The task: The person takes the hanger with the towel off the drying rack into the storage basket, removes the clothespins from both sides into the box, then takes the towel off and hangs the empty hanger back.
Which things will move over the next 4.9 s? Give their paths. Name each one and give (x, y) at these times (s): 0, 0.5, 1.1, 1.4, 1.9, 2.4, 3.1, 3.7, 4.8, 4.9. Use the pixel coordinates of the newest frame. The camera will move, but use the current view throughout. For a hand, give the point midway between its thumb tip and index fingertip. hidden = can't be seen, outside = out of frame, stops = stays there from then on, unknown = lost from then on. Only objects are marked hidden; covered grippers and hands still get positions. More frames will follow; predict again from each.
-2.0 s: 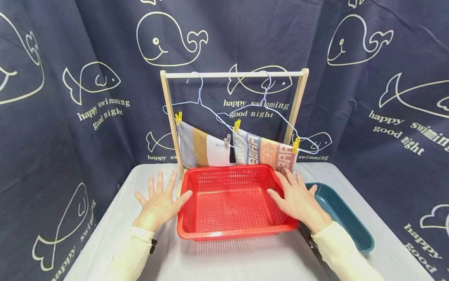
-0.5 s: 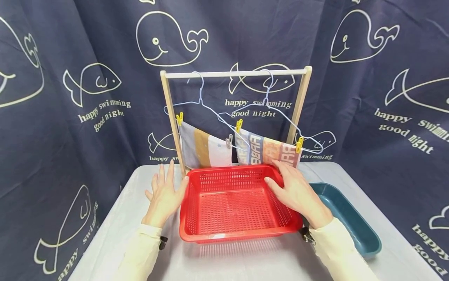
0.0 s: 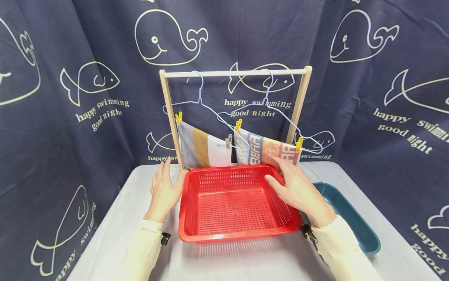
left hand: (179, 165) (175, 159) (176, 149) (177, 144) (179, 143) (181, 140) (182, 143) stops
right hand: (272, 169) (269, 160) (262, 152) (257, 148) (254, 144) (249, 139) (243, 135) (242, 133) (239, 129) (239, 128)

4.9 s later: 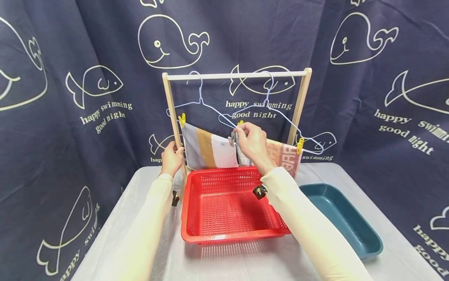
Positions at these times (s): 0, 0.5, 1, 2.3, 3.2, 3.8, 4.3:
light blue wire hanger: (201, 104) (205, 98) (211, 94) (234, 87) (235, 105) (235, 116) (234, 127)
gray, orange and white striped towel: (207, 149) (208, 147) (214, 145) (230, 148) (232, 167) (234, 175) (235, 186)
gray clothespin: (232, 139) (236, 136) (245, 134) (271, 135) (278, 149) (278, 156) (279, 164)
yellow clothespin: (182, 119) (184, 115) (187, 113) (199, 108) (196, 128) (198, 138) (197, 152)
left hand: (185, 146) (185, 146) (185, 146) (185, 146) (177, 146) (167, 136) (175, 133)
right hand: (240, 130) (245, 125) (255, 124) (287, 123) (293, 135) (293, 144) (292, 151)

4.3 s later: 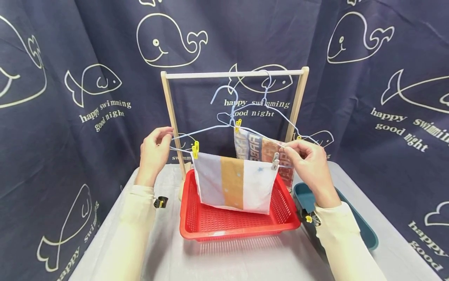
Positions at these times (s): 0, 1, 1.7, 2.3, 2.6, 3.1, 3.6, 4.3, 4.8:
light blue wire hanger: (232, 126) (232, 138) (233, 142) (230, 140) stops
gray, orange and white striped towel: (233, 183) (232, 194) (233, 197) (232, 194) stops
gray clothespin: (276, 162) (275, 170) (274, 172) (274, 168) stops
yellow clothespin: (196, 150) (193, 168) (193, 174) (192, 172) stops
left hand: (173, 131) (185, 157) (185, 162) (183, 161) stops
right hand: (289, 148) (286, 156) (285, 159) (296, 151) (299, 152) (281, 161) (277, 161) stops

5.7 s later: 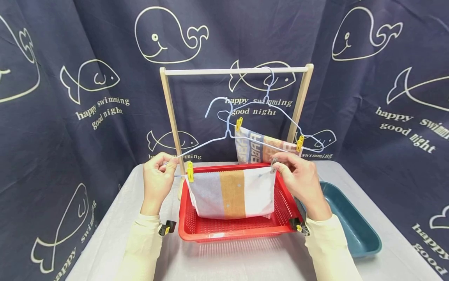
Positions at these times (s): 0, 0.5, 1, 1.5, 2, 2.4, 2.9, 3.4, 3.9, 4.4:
gray clothespin: (274, 165) (274, 165) (275, 165) (276, 166) (279, 166) (287, 162) (304, 158) (327, 156) (334, 161) (333, 176)
right hand: (279, 162) (280, 160) (282, 160) (283, 159) (286, 159) (295, 157) (311, 153) (330, 152) (337, 157) (333, 173)

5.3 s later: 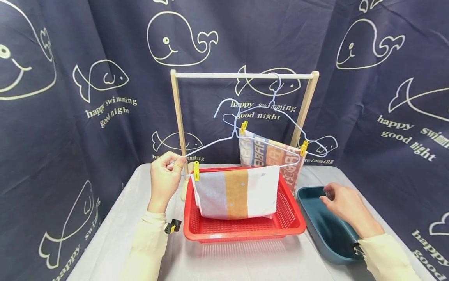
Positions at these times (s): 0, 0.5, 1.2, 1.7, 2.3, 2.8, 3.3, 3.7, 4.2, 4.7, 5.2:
gray clothespin: (329, 195) (328, 200) (318, 207) (311, 212) stops
right hand: (328, 195) (327, 200) (327, 200) (327, 200) (330, 194) (321, 184) (306, 172) (284, 167) (261, 161) (236, 162) (217, 164)

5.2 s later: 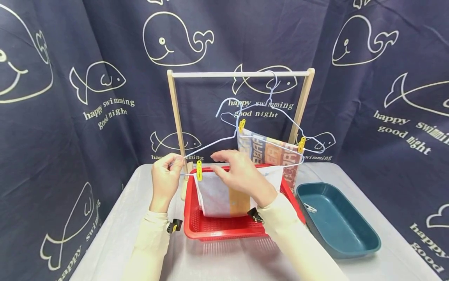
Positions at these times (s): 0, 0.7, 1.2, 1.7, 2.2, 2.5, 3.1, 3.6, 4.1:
gray, orange and white striped towel: (236, 200) (231, 202) stops
right hand: (215, 163) (202, 165) (201, 166) (202, 168) (202, 168) (202, 168) (202, 167) (203, 166) (204, 164)

